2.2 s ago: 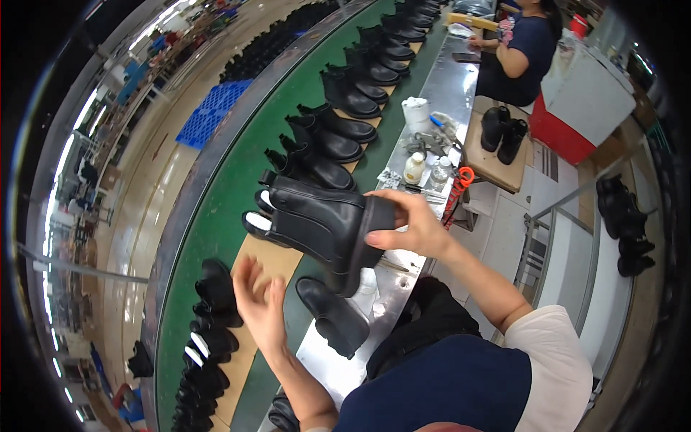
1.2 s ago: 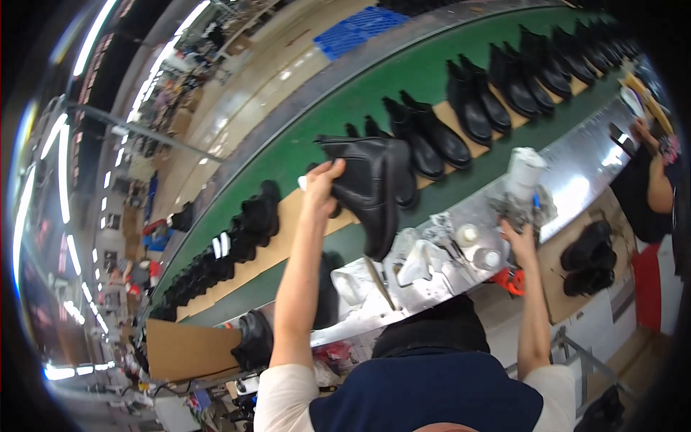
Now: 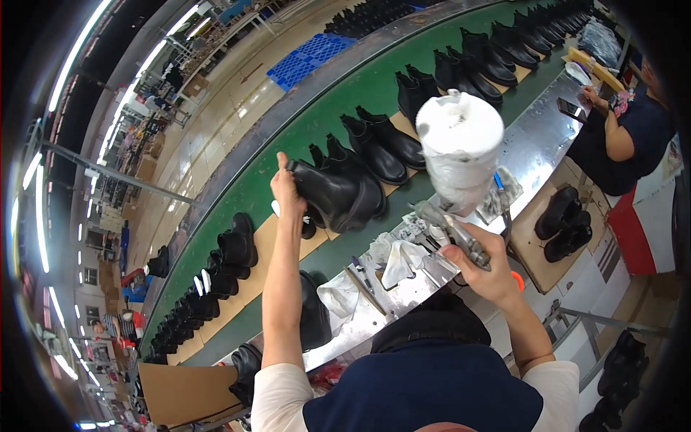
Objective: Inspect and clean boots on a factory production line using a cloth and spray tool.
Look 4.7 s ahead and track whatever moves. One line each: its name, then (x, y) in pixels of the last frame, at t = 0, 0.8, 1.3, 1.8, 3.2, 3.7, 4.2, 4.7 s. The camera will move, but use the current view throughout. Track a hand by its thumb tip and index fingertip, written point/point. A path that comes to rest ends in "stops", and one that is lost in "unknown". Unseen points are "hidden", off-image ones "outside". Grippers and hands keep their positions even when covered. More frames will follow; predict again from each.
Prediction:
black ankle boot: (335, 197) (324, 198) (321, 205) (299, 218) (273, 345) stops
black ankle boot: (314, 311) (314, 311) (314, 311) (314, 311) (314, 311) (290, 295) (295, 277) (305, 275)
spray gun with white cup: (456, 192) (426, 230) (429, 223) (410, 229) (367, 254) (347, 258) (356, 269) (355, 263)
left hand: (287, 154)/(298, 168) (265, 152)/(283, 166) (263, 159)/(280, 169) (236, 178)/(263, 196) (299, 356)/(279, 339) (289, 315)/(291, 312) (287, 299)/(288, 295) (287, 307)/(296, 299)
right hand: (445, 256)/(452, 231) (423, 301)/(428, 270) (417, 295)/(419, 268) (410, 300)/(409, 275) (380, 290)/(380, 288) (354, 301)/(357, 298) (372, 321)/(369, 294) (363, 322)/(361, 291)

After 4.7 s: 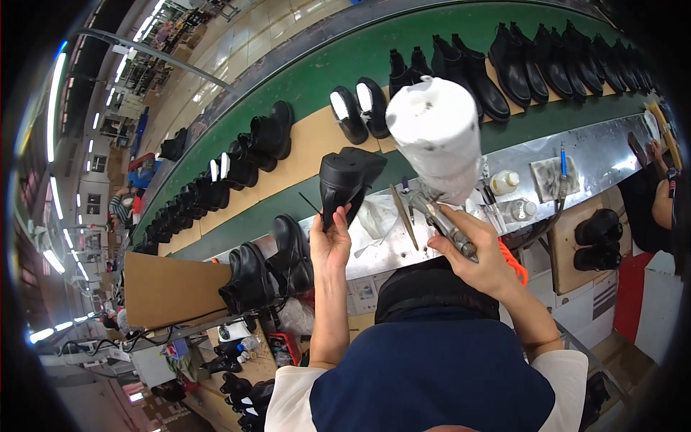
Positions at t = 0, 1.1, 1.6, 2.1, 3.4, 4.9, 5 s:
black ankle boot: (345, 181) (333, 176) (313, 221) (319, 237) stops
spray gun with white cup: (441, 178) (405, 190) (549, 157) (543, 154) stops
left hand: (319, 211)/(332, 204) (309, 222)/(317, 212) (291, 245)/(290, 245) (316, 275)/(300, 280) (336, 267)/(317, 279) (322, 260)/(291, 267) (320, 251)/(288, 257)
right hand: (432, 249)/(438, 213) (413, 263)/(413, 226) (528, 206)/(527, 197) (526, 178)/(530, 176) (576, 193)/(585, 175) (591, 207)/(598, 189) (633, 227)/(642, 211)

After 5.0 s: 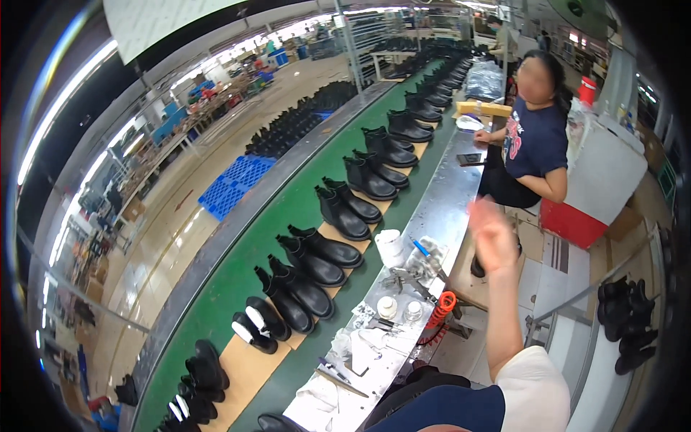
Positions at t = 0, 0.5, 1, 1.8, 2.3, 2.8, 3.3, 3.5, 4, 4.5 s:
black ankle boot: outside outside outside outside outside outside outside (231, 422) outside (195, 405)
black ankle boot: (276, 423) (276, 423) (276, 423) (276, 423) (276, 423) (276, 423) outside (238, 390) (241, 390) (235, 393)
left hand: outside outside outside outside outside outside outside outside outside (244, 409)/(238, 404)
right hand: (490, 234)/(491, 212) (427, 307)/(421, 284) (387, 324)/(380, 302) (383, 344)/(376, 322) (388, 347)/(382, 324) (387, 353)/(378, 329) (385, 356)/(376, 333) (386, 352)/(373, 329) (410, 346)/(399, 323) (402, 345)/(392, 322)

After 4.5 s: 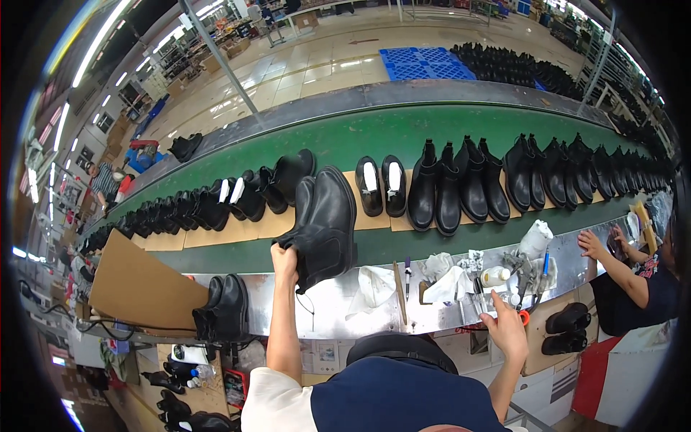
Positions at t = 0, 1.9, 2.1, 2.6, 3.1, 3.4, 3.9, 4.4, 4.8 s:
black ankle boot: (302, 216) (323, 168) stops
black ankle boot: (327, 229) (341, 167) stops
pair of black boots with white stuffing: (381, 186) (381, 186) (383, 177) (384, 187) (376, 178) (389, 165) (373, 168) (383, 163) (389, 166)
left hand: (299, 244)/(299, 236) (367, 205)/(348, 181) (388, 196)/(358, 171) (387, 198)/(373, 174) (379, 176)/(365, 167) (382, 163)/(368, 155) (388, 169)/(368, 163) (402, 163)/(382, 140) (386, 209)/(371, 187)
right hand: (486, 318)/(497, 293) (563, 335)/(571, 325) (555, 350)/(558, 339) (544, 360)/(546, 351) (537, 346)/(539, 337) (541, 353)/(543, 344) (537, 345)/(538, 337) (535, 354)/(536, 347) (522, 323)/(522, 316)

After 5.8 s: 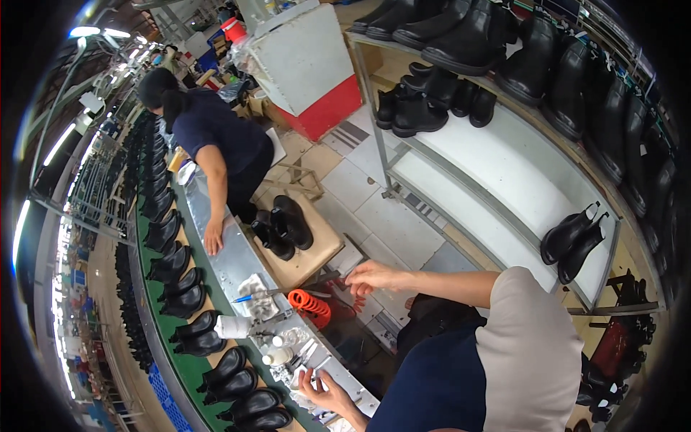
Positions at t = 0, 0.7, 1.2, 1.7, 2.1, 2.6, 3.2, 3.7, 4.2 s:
pair of black boots with white inserts: hidden (597, 396) (597, 396) (590, 386) (582, 389) (573, 401) (579, 399) stops
left hand: (322, 373)/(313, 371) (362, 398)/(355, 403) outside (596, 384)/(608, 370) (585, 392)/(592, 381) (577, 396)/(585, 385) (601, 408)/(580, 426) outside outside
right hand: (350, 281)/(349, 287) (334, 305)/(336, 310) outside outside outside outside unknown

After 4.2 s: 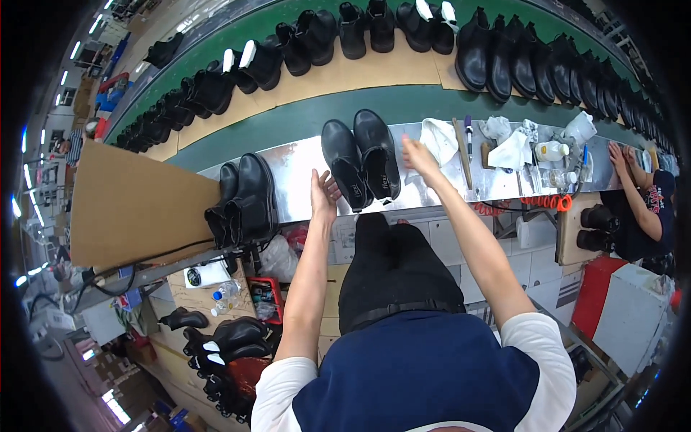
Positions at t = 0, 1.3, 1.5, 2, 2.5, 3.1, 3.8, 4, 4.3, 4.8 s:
black zip ankle boot with white tag: (345, 164) (358, 114) (351, 116) (361, 133) (360, 141) (373, 133) (372, 84) (373, 84) (366, 88) (321, 138)
black zip ankle boot with white tag: (377, 154) (380, 135) (385, 136) (435, 146) (440, 156) (421, 132) (408, 76) (408, 76) (403, 84) (394, 159)
left hand: (313, 170)/(333, 172) (351, 125)/(380, 125) (347, 126)/(375, 122) (358, 123)/(371, 116) (371, 127)/(391, 130) (345, 128)/(346, 112) (347, 99)/(370, 103) (347, 100)/(370, 106) (342, 102)/(368, 109) (293, 150)/(314, 147)
right hand: (402, 136)/(401, 144) (439, 107)/(415, 112) (434, 120)/(418, 121) (439, 142)/(424, 139) (440, 159)/(426, 151) (440, 117)/(452, 114) (436, 97)/(422, 103) (437, 98)/(421, 104) (432, 103)/(415, 105) (444, 164)/(444, 158)

